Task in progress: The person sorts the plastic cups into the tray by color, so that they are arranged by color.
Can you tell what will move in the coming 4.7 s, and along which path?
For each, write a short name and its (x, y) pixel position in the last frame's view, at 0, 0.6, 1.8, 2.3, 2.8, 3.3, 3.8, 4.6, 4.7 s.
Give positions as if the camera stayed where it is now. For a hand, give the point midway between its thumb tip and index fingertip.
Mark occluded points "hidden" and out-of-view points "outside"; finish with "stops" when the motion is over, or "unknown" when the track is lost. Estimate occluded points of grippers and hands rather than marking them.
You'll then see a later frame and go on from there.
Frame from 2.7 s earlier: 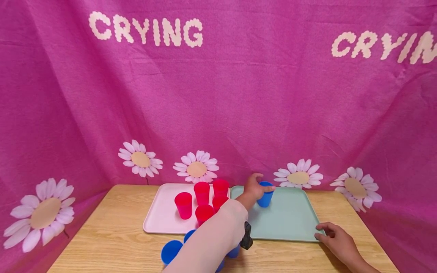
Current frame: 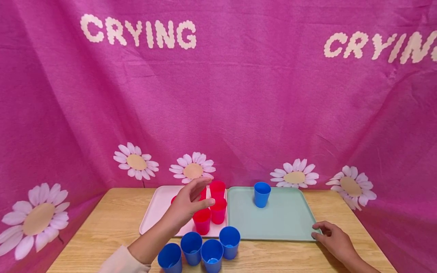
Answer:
blue plastic cup: (171, 259) (171, 259) (171, 259) (170, 257) (170, 250) (175, 243) (191, 235) (233, 227) (237, 227)
left hand: (216, 186) (195, 210) (183, 244) (181, 246) (180, 237) (183, 231) (199, 223) (239, 214) (243, 213)

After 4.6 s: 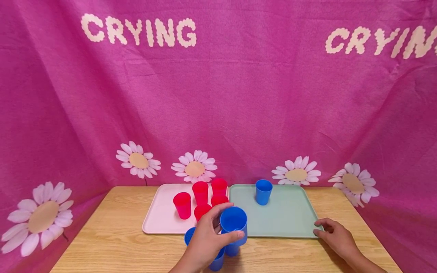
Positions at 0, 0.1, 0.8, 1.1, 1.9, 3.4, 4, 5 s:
blue plastic cup: (234, 224) (238, 224) (264, 220) (270, 218) (274, 213) stops
left hand: (240, 212) (244, 211) (270, 208) (276, 206) (279, 203) (278, 203) (278, 204) (266, 208)

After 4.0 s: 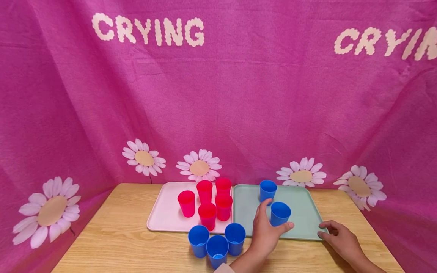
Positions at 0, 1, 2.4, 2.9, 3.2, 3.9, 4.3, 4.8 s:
blue plastic cup: (199, 241) (199, 241) (199, 241) (199, 241) (199, 238) (198, 237) (197, 231) (202, 219)
left hand: (282, 205) (270, 209) (208, 217) (207, 226) (208, 227) (205, 226) (204, 220) (208, 208)

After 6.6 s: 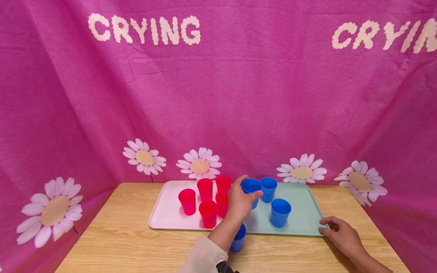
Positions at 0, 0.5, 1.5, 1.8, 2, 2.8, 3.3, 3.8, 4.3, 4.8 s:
left hand: (254, 180) (253, 175) (253, 181) (253, 182) (252, 183) (252, 178) (252, 177) (247, 186) (232, 211) (222, 230)

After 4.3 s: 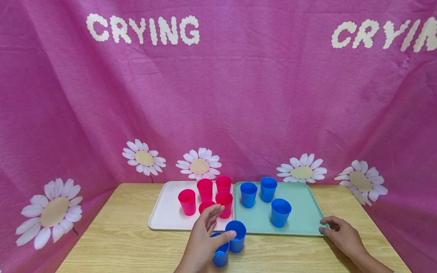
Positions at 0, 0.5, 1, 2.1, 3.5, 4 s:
blue plastic cup: (221, 252) (221, 252) (218, 248) (222, 253) (268, 228) (266, 212)
left hand: (231, 212) (222, 230) (224, 236) (228, 243) (271, 219) (268, 204)

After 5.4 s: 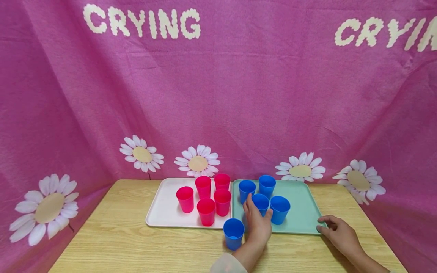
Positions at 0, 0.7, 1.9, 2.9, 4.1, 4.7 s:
blue plastic cup: (234, 234) (234, 234) (234, 234) (232, 233) (241, 217) (243, 211)
left hand: (261, 197) (263, 203) (239, 225) (236, 223) (245, 208) (246, 203)

